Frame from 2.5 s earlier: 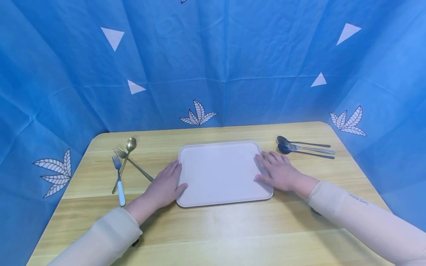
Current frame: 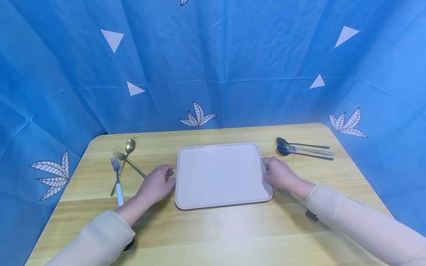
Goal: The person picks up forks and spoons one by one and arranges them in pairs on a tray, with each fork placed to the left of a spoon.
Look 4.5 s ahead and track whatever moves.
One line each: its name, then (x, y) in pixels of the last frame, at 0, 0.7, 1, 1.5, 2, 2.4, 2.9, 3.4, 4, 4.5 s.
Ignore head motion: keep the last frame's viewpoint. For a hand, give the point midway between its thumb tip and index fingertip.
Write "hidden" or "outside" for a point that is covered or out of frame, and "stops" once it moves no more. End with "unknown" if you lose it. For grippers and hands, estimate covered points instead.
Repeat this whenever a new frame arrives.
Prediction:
left hand: (170, 172) (152, 169) (139, 168) (120, 174) (112, 176) (112, 183) (113, 184) stops

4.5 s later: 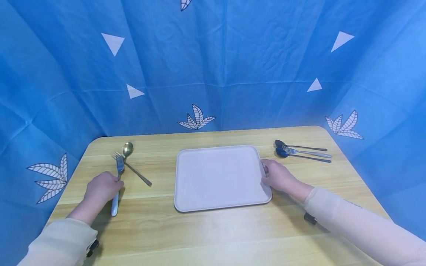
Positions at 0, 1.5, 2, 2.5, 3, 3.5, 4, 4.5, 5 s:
fork with light blue handle: (118, 185) (142, 185) (150, 184) (157, 184) (164, 182) (171, 181) (178, 179) (183, 178) (185, 178)
left hand: (114, 188) (138, 186) (147, 183) (153, 182) (158, 181) (166, 181) (173, 179) (179, 180) (181, 180)

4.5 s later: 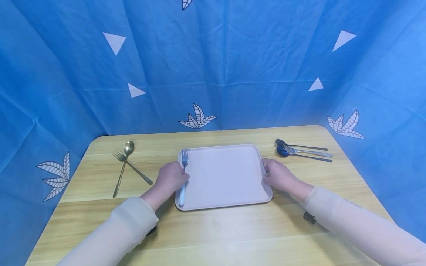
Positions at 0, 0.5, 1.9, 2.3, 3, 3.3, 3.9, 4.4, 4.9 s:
left hand: (180, 179) (182, 179) (184, 178) (184, 178) (179, 175) (173, 170) (163, 168) (154, 162) (145, 160)

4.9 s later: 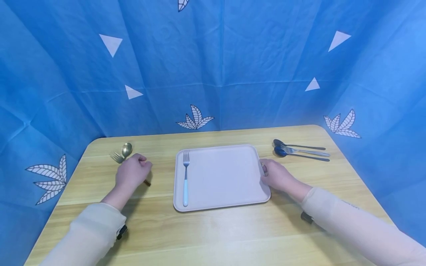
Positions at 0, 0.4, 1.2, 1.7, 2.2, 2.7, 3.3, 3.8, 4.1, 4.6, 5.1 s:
gold spoon: (120, 171) (120, 171) (120, 171) (120, 171) (121, 170) (122, 170) (121, 171) (124, 173) (127, 175) (133, 178) (139, 179)
left hand: (143, 161) (136, 160) (124, 164) (122, 167) (120, 170) (117, 169) (116, 173) (120, 175) (122, 177) (128, 179) (134, 179)

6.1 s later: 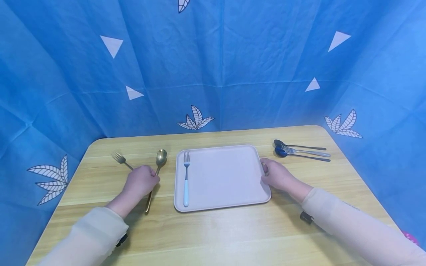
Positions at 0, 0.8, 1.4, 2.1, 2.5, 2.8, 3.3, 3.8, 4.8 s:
gold spoon: (154, 180) (164, 182) (171, 179) (181, 176) (186, 176) (189, 177) (192, 177) stops
left hand: (151, 180) (158, 182) (166, 179) (178, 175) (183, 174) (185, 176) (187, 177) stops

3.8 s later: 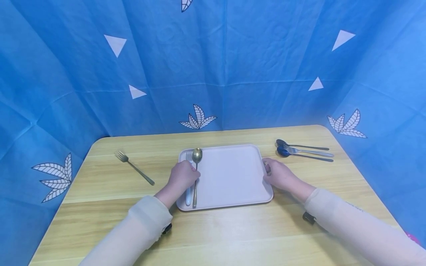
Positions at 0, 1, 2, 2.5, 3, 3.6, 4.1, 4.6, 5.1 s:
left hand: (192, 177) (192, 177) (193, 174) (193, 174) (192, 173) (185, 170) (174, 166) (155, 166) (139, 166)

